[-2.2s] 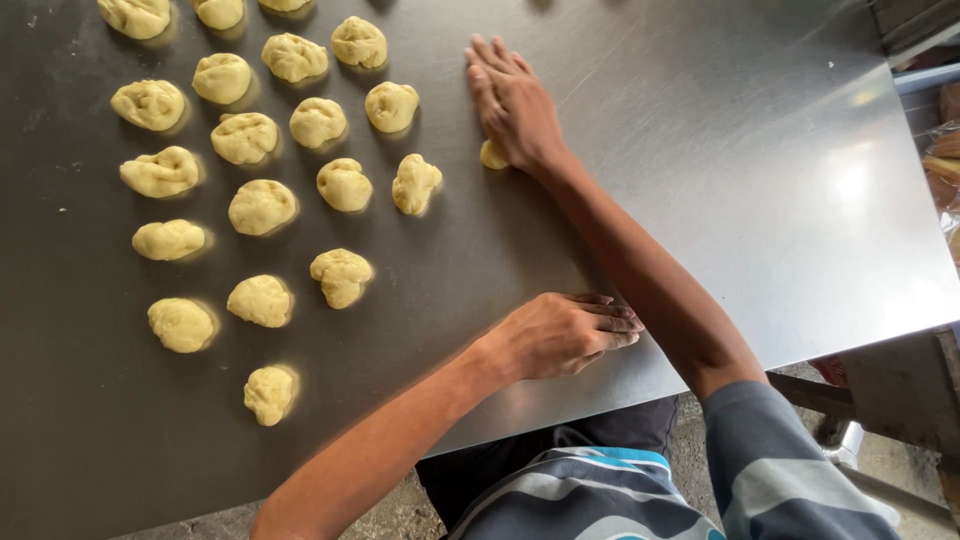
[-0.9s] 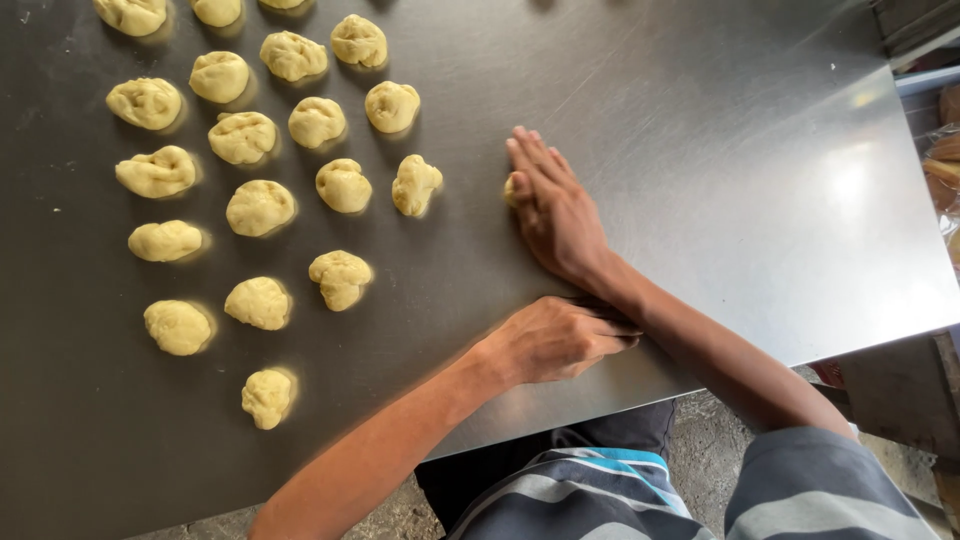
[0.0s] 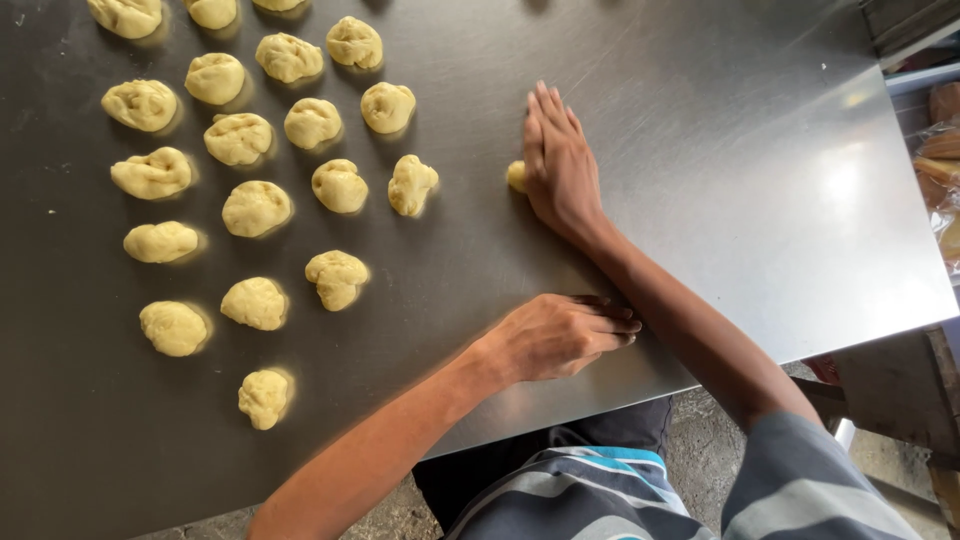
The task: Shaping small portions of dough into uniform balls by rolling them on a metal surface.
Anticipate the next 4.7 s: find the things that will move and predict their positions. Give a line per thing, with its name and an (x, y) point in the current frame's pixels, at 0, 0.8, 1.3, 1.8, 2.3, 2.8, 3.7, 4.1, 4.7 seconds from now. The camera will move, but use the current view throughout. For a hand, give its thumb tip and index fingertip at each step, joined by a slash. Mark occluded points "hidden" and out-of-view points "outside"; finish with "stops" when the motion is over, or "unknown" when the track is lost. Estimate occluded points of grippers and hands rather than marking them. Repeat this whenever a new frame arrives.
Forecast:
small yellow dough ball: (516, 175) (506, 156) (503, 180) (489, 163) (476, 146) (509, 157) (510, 144) (511, 139) (515, 149)
right hand: (527, 122)/(530, 95) (519, 96)/(513, 72) (512, 159)/(509, 127) (451, 149)/(444, 116) (466, 73)/(460, 49) (520, 105)/(513, 82) (447, 122)/(440, 89) (522, 84)/(516, 61) (528, 107)/(524, 80)

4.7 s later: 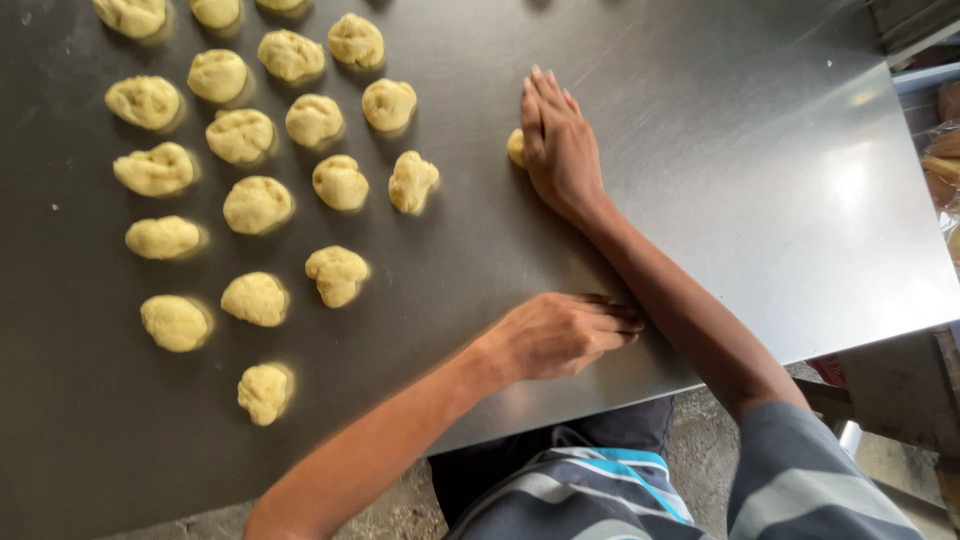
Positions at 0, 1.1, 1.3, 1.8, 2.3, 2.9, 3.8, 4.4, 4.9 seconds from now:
small yellow dough ball: (516, 147) (520, 158) (521, 160) hidden hidden (491, 127) (486, 133) (483, 136) (514, 165)
right hand: (529, 104)/(525, 78) (472, 163)/(465, 130) (533, 124)/(528, 95) (473, 163)/(462, 130) (459, 87)/(459, 58) (493, 62)/(489, 40) (444, 115)/(439, 83) (481, 69)/(480, 44) (527, 139)/(523, 109)

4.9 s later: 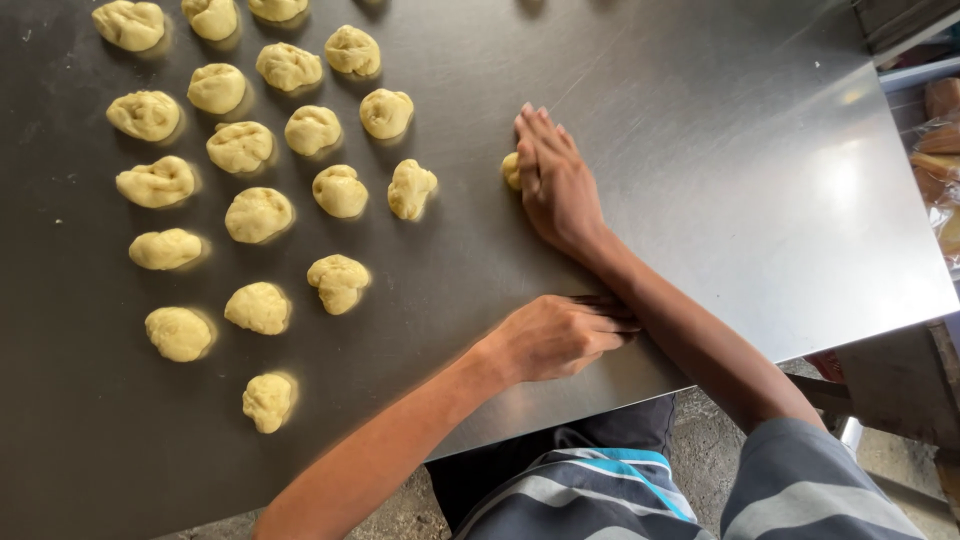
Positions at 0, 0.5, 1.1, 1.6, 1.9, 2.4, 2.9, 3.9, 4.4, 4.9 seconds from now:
small yellow dough ball: (511, 171) hidden hidden (496, 149) (498, 152) (502, 157) (506, 163) hidden hidden (495, 147)
left hand: (605, 341)/(635, 335) (609, 345)/(612, 351) (597, 341)/(630, 339) (603, 340)/(635, 335) (609, 341)/(631, 344) (595, 339)/(634, 337) stops
right hand: (524, 146)/(519, 116) (452, 171)/(439, 141) (433, 132)/(427, 100) (500, 84)/(495, 62) (451, 170)/(440, 136) (452, 100)/(447, 74) (510, 115)/(505, 89) (443, 160)/(432, 123) (436, 103)/(436, 69) (502, 103)/(501, 71)

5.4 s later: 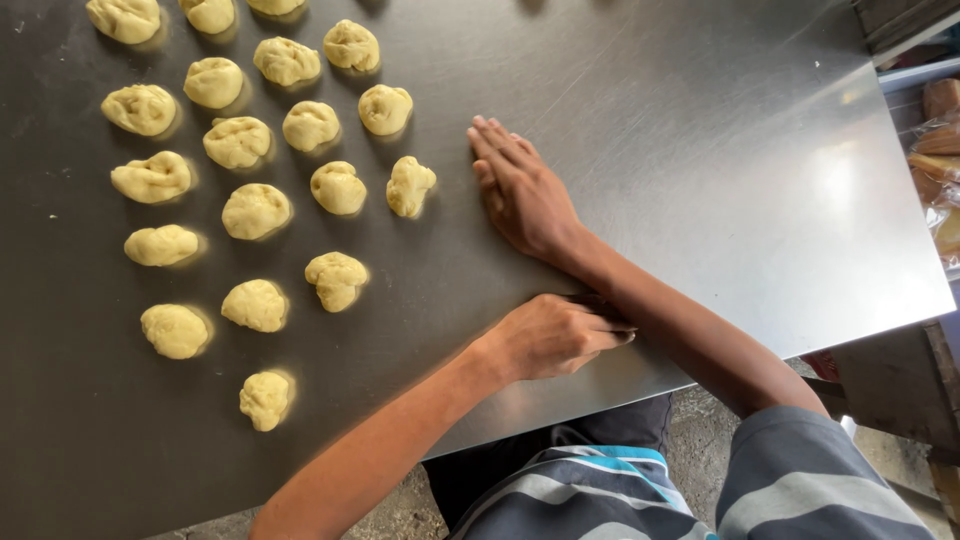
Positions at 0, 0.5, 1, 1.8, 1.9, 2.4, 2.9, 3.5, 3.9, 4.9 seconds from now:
small yellow dough ball: hidden hidden hidden hidden hidden hidden (478, 141) (506, 153) hidden hidden
right hand: (480, 167)/(471, 129) (431, 140)/(423, 96) (480, 78)/(478, 51) (435, 132)/(427, 94) (452, 163)/(439, 129) (427, 114)/(422, 77) (478, 86)/(475, 59) (512, 108)/(505, 83) (472, 181)/(458, 145) (492, 78)/(488, 55)

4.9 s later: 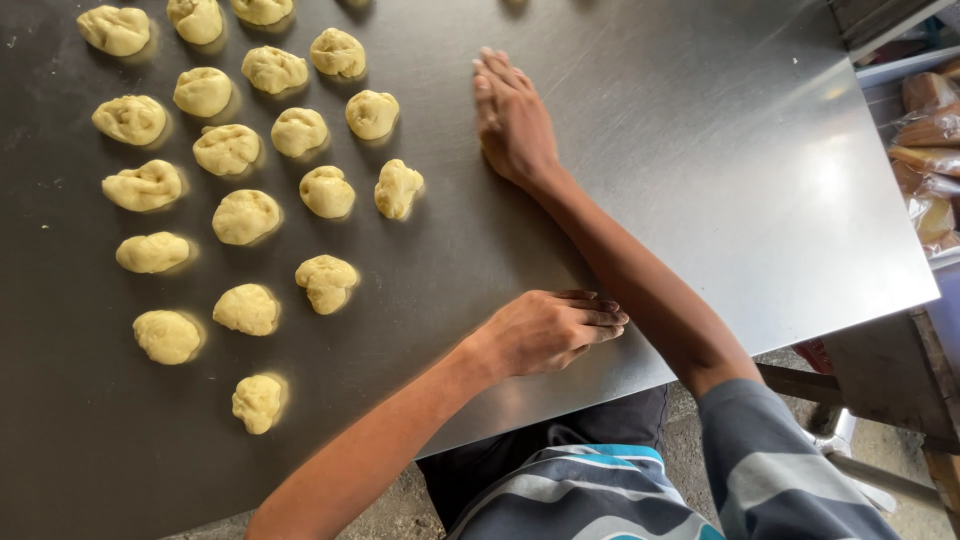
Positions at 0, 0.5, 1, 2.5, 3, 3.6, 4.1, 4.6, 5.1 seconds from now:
left hand: (586, 334)/(622, 328) (592, 333)/(620, 333) (597, 341)/(613, 341) (591, 335)/(621, 333) (586, 336)/(621, 331) (582, 337)/(620, 334) (592, 333)/(623, 330) (596, 339)/(621, 332) (603, 345)/(616, 340)
right hand: (479, 81)/(475, 59) (498, 126)/(493, 97) (451, 181)/(435, 144) (516, 122)/(511, 98) (458, 162)/(448, 128) (432, 130)/(421, 100) (424, 98)/(429, 58) (460, 93)/(469, 60) (467, 147)/(462, 118)

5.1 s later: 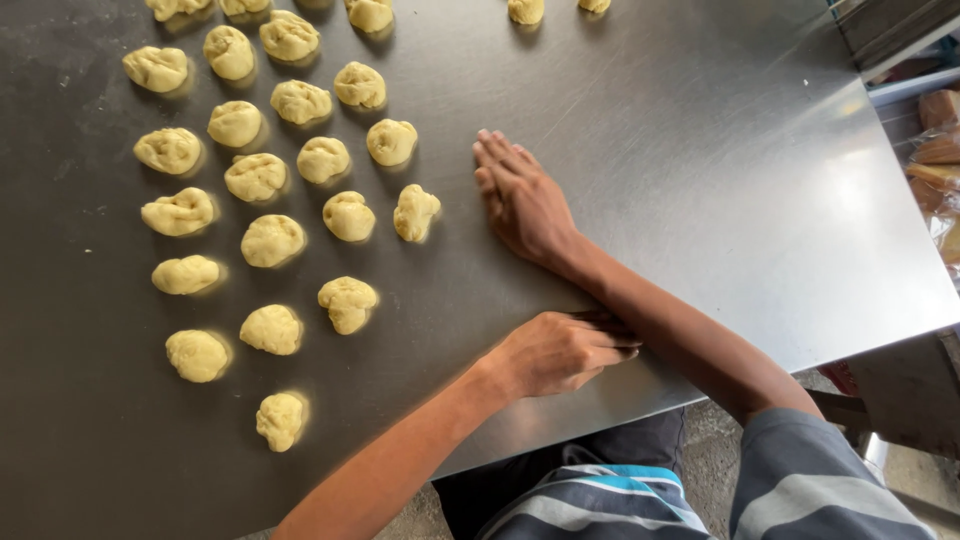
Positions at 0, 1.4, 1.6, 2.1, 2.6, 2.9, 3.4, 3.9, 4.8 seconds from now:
right hand: (478, 173)/(474, 144) (496, 143)/(497, 120) (453, 108)/(460, 79) (512, 138)/(513, 117) (464, 187)/(458, 161) (455, 120)/(475, 71) (507, 139)/(512, 116) (478, 173)/(472, 147) (482, 118)/(486, 85)

